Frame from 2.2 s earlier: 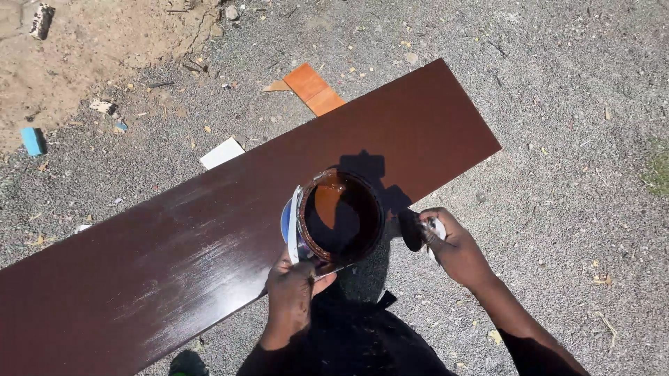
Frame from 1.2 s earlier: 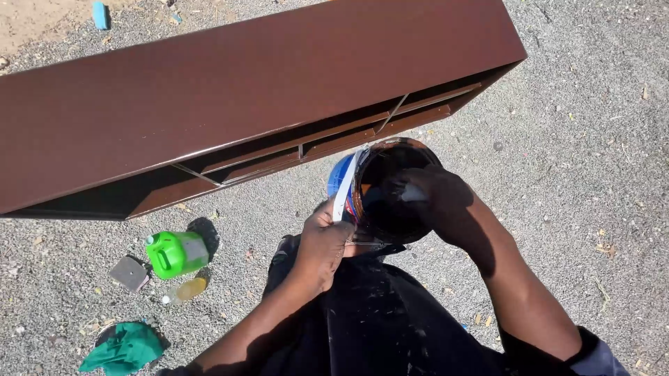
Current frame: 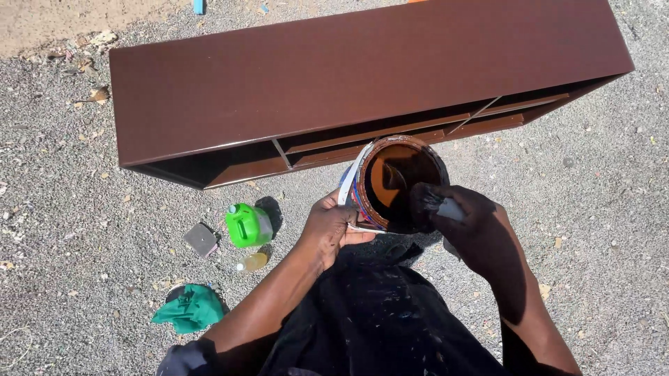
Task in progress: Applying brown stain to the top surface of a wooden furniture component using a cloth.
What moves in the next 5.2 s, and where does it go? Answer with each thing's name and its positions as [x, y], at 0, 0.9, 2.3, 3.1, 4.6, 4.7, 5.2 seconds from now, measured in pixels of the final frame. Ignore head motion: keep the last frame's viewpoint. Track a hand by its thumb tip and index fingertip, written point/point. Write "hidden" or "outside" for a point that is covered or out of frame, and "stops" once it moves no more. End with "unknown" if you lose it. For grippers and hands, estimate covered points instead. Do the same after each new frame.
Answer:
blue stain can with white handle: [395, 185] [403, 197] [401, 203] [391, 200] [391, 196] [391, 195] [386, 192]
stain-soaked cloth pad: [433, 206] [436, 202] [403, 206] [420, 220] [389, 207] [389, 206] [404, 208]
right hand: [421, 217]/[426, 197] [432, 219]/[433, 194] [391, 198]/[393, 186] [417, 212]/[408, 209] [388, 212]/[399, 200] [390, 214]/[400, 203] [403, 206]/[398, 190]

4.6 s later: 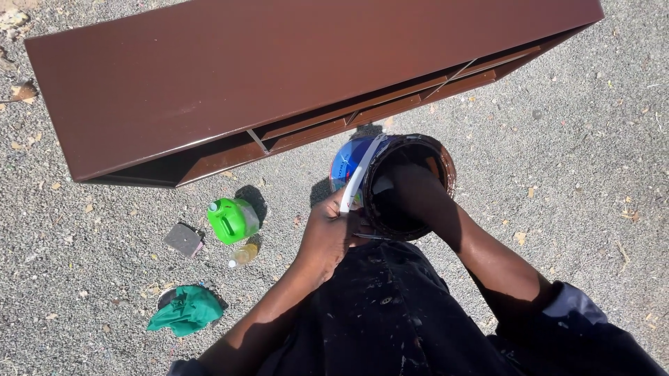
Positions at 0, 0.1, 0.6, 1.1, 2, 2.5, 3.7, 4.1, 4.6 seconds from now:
blue stain can with white handle: [393, 186] [392, 185] [387, 182] [386, 186] [401, 140] [389, 50] [386, 6] outside outside
stain-soaked cloth pad: [384, 189] [384, 188] [406, 194] [410, 198] [431, 167] [471, 76] [438, 81] [546, 39] [373, 94]
left hand: [361, 219]/[358, 180] [362, 218]/[360, 181] [359, 217]/[356, 176] [359, 219]/[358, 178] [371, 173]/[370, 144] [370, 90]/[353, 65] [362, 27]/[350, 7] outside [368, 2]/outside
right hand: [384, 196]/[393, 180] [386, 197]/[394, 184] [405, 193]/[397, 175] [406, 194]/[395, 195] [428, 158]/[419, 158] [472, 79]/[475, 69] [437, 92]/[438, 74] [546, 40]/[547, 36] [363, 101]/[369, 85]

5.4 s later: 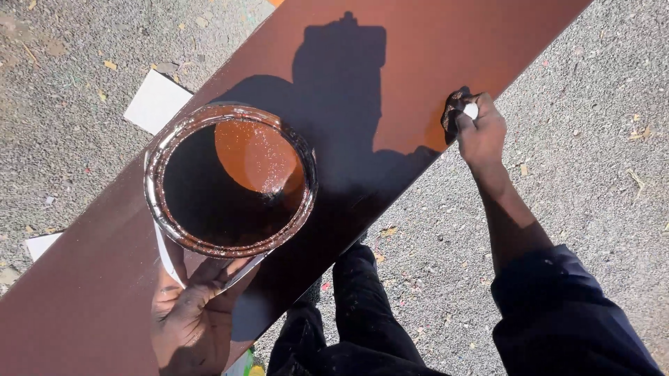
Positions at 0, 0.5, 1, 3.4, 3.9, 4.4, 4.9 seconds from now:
blue stain can with white handle: [231, 180] [236, 185] [235, 195] hidden [339, 258] outside outside
stain-soaked cloth pad: [459, 113] [335, 235] [470, 85] [519, 65] [417, 153] [339, 231] [283, 284]
left hand: [219, 296]/[184, 227] [220, 308]/[176, 228] [231, 316]/[171, 239] unknown
right hand: [467, 118]/[463, 113] [338, 255]/[328, 226] [478, 87]/[477, 82] [523, 61]/[517, 70] [415, 165]/[417, 157] [335, 237]/[347, 242] [280, 285]/[280, 285]

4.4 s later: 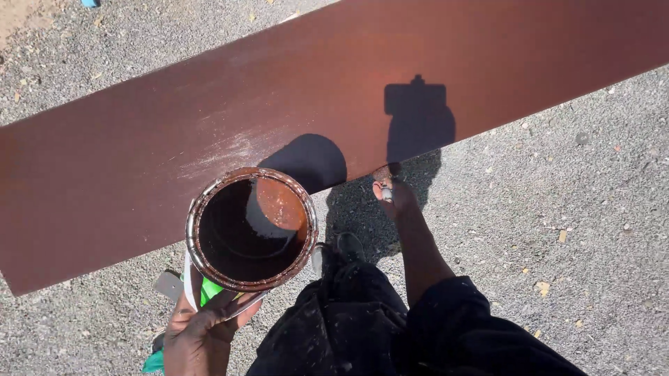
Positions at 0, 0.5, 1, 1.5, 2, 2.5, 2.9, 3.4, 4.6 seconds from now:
blue stain can with white handle: [252, 230] [192, 311] [124, 359] outside outside outside outside outside outside
stain-soaked cloth pad: [385, 182] [318, 203] [223, 235] [104, 265] [117, 314] [122, 338] outside outside outside
left hand: [224, 312]/[203, 261] outside/[168, 352] outside outside outside outside outside outside outside
right hand: [379, 184]/[386, 196] [315, 202]/[314, 204] [217, 234]/[216, 234] [103, 264]/[99, 264] [105, 323]/[120, 297] [119, 359]/[130, 324] outside outside outside

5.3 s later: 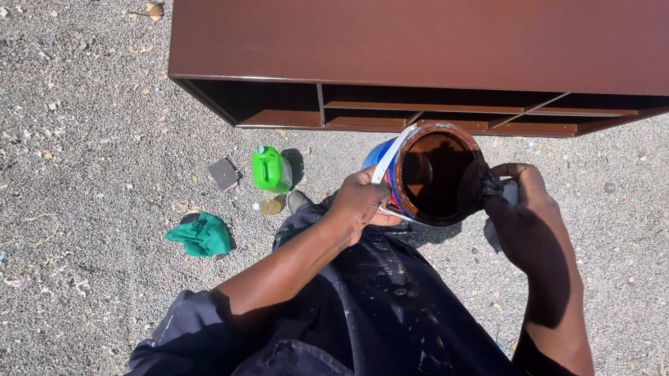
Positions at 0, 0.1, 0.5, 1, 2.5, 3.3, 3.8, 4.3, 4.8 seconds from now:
blue stain can with white handle: [430, 173] [432, 184] [431, 182] [439, 201] [429, 178] [432, 168] [435, 167] [440, 167] [445, 175]
stain-soaked cloth pad: [487, 189] [476, 199] [455, 204] [452, 202] [447, 196] [422, 176] [438, 176] [459, 185] [458, 209]
left hand: [387, 200]/[395, 175] [386, 206]/[394, 178] [384, 209]/[390, 175] [391, 225]/[401, 190] [387, 202]/[393, 164] [385, 195]/[391, 158] [391, 194]/[397, 154] [394, 192]/[400, 153] [397, 197]/[403, 163]
right hand: [490, 201]/[489, 184] [483, 207]/[480, 187] [449, 212]/[449, 187] [452, 207]/[450, 186] [450, 191]/[438, 178] [425, 180]/[428, 162] [427, 174]/[426, 161] [455, 184]/[447, 169] [450, 194]/[435, 183]

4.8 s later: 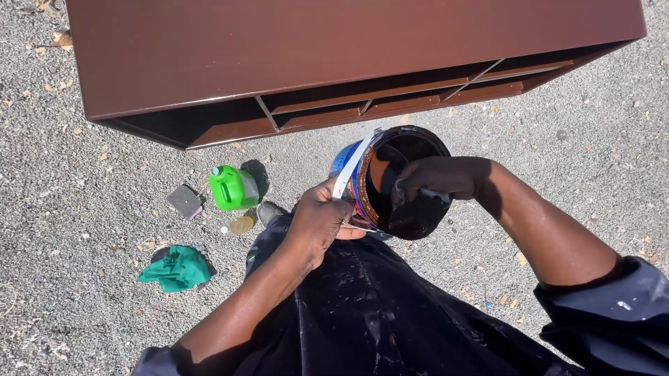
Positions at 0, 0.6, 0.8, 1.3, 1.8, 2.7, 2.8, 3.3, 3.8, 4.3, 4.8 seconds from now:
blue stain can with white handle: [392, 182] [385, 184] [384, 187] [384, 187] [373, 184] [378, 185] [375, 182] [359, 161] [320, 103] [319, 65] [353, 22]
stain-soaked cloth pad: [415, 207] [404, 213] [412, 196] [378, 187] [401, 195] [401, 204] [398, 203] [395, 188] [377, 129] [389, 96] [454, 67]
left hand: [347, 215]/[350, 175] [344, 217]/[357, 185] [344, 221]/[354, 184] [342, 221]/[346, 181] [336, 218]/[343, 177] [347, 213]/[357, 180] [346, 208]/[353, 177] [333, 183]/[344, 160] [292, 122]/[314, 109] [277, 83]/[293, 72] [314, 48]/[311, 30]
right hand: [404, 194]/[389, 184] [395, 211]/[385, 214] [406, 191]/[390, 191] [386, 191]/[381, 178] [399, 192]/[388, 180] [390, 203]/[390, 210] [390, 206]/[388, 211] [380, 185]/[378, 192] [369, 110]/[356, 117] [403, 89]/[395, 83] [454, 68]/[458, 60]

